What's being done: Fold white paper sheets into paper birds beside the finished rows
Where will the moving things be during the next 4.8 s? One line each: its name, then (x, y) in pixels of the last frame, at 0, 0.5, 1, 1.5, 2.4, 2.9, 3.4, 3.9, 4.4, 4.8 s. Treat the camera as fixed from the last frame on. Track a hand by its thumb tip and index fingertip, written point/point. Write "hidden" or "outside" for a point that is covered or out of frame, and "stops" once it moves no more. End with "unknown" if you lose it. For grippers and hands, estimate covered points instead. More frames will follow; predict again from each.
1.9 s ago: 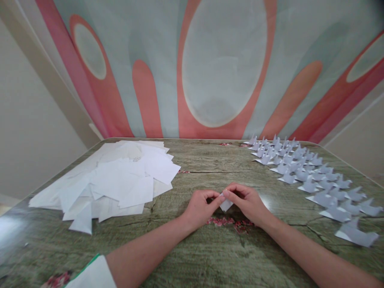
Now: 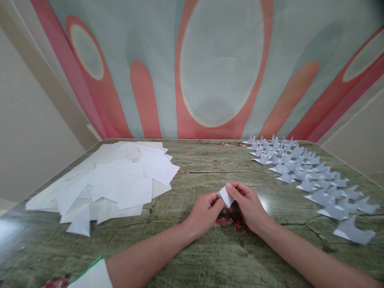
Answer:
small folded white paper: (226, 196) (225, 192) (227, 191) (226, 191) (225, 193) (224, 194) (223, 200) (224, 199) (222, 206) (219, 198)
left hand: (226, 198)/(230, 207) (225, 196)/(228, 205) (227, 198)/(228, 204) (226, 201)/(231, 206) (224, 200)/(223, 212) (224, 200)/(223, 211) (221, 193)/(221, 204) (221, 194)/(220, 206) (221, 195)/(222, 206) (217, 189)/(217, 200)
right hand: (229, 187)/(226, 192) (225, 190)/(222, 193) (226, 192)/(222, 194) (225, 193)/(222, 195) (227, 190)/(228, 195) (228, 186)/(227, 196) (225, 191)/(227, 201) stops

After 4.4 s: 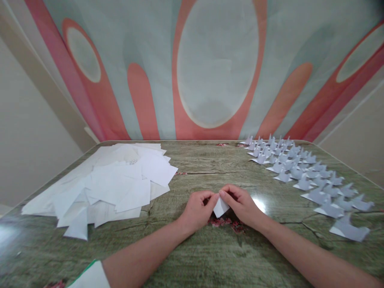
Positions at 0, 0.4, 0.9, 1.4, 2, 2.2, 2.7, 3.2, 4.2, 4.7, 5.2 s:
small folded white paper: (220, 206) (217, 198) (216, 192) (216, 194) (216, 196) (219, 195) (220, 193) (220, 189) (220, 189) (221, 189) (229, 193)
left hand: (219, 196)/(220, 206) (214, 190)/(215, 201) (212, 187)/(211, 199) (212, 190)/(212, 185) (211, 190)/(215, 188) (209, 193)/(217, 188) (218, 198)/(220, 190) (217, 193)/(215, 200) (217, 193)/(218, 197) (216, 199)/(216, 182) (225, 200)/(228, 197)
right hand: (222, 193)/(221, 200) (222, 193)/(224, 201) (223, 191)/(223, 199) (221, 194)/(224, 203) (225, 194)/(225, 190) (226, 191)/(226, 192) (228, 189)/(225, 191) (226, 190)/(228, 199) (225, 190)/(224, 193) (229, 192)/(224, 193) (233, 201)/(230, 199)

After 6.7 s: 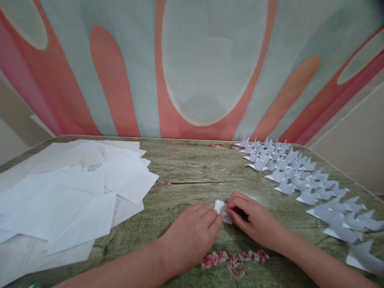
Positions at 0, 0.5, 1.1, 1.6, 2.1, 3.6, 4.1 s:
left hand: (220, 232)/(225, 220) (222, 240)/(223, 219) (221, 242)/(222, 219) (223, 241)/(222, 219) (223, 241)/(224, 218) (213, 218)/(216, 219) (214, 221)/(216, 222)

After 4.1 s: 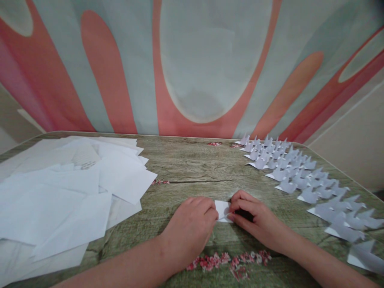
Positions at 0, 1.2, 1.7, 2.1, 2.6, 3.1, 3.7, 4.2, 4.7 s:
left hand: (215, 222)/(217, 223) (223, 243)/(224, 221) (223, 241)/(223, 224) (220, 237)/(223, 222) (216, 228)/(219, 221) (216, 223)/(216, 225) (216, 236)/(215, 235) (216, 230)/(213, 232) (218, 232)/(220, 229)
right hand: (232, 216)/(232, 220) (229, 212)/(232, 219) (230, 212)/(232, 218) (230, 212)/(232, 217) (231, 215)/(233, 219) (231, 226)/(230, 230) (233, 225)/(231, 229) (233, 222)/(232, 226) (233, 219)/(233, 224)

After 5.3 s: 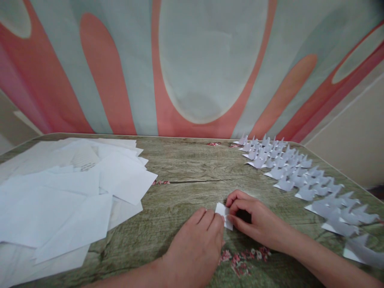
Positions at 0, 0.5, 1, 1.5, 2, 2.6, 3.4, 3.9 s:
small folded white paper: (224, 215) (224, 215) (224, 215) (218, 203) stops
left hand: (225, 241)/(223, 226) (224, 240)/(223, 227) (227, 244)/(223, 227) (221, 228)/(217, 211) (220, 227)/(216, 208) (219, 223)/(216, 205) (214, 222)/(210, 214) (206, 204)/(218, 195)
right hand: (234, 218)/(234, 223) (234, 218)/(233, 222) (234, 218)/(233, 215) (229, 207)/(222, 206) (227, 212)/(221, 208) (225, 213)/(219, 207) (229, 212)/(221, 206) (232, 215)/(220, 206)

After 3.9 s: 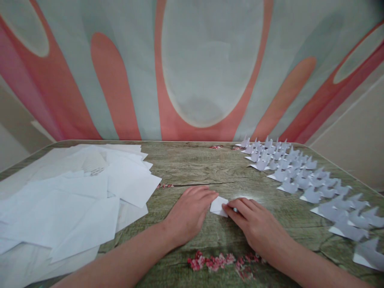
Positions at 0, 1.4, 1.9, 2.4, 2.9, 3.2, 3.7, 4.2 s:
small folded white paper: (219, 206) (222, 215) (224, 216) (224, 215) (224, 215) (225, 215) stops
left hand: (209, 206)/(221, 197) (219, 220)/(222, 222) (220, 222)/(223, 221) (220, 218)/(221, 220) (220, 220)/(221, 222) (220, 218)/(221, 220) (221, 215)/(222, 219) (220, 213)/(221, 218)
right hand: (235, 218)/(223, 208) (229, 216)/(219, 210) (228, 216)/(227, 218) (232, 218)/(227, 219) (231, 220)/(227, 219) (231, 219)/(227, 220) (233, 219)/(227, 222) (252, 228)/(227, 214)

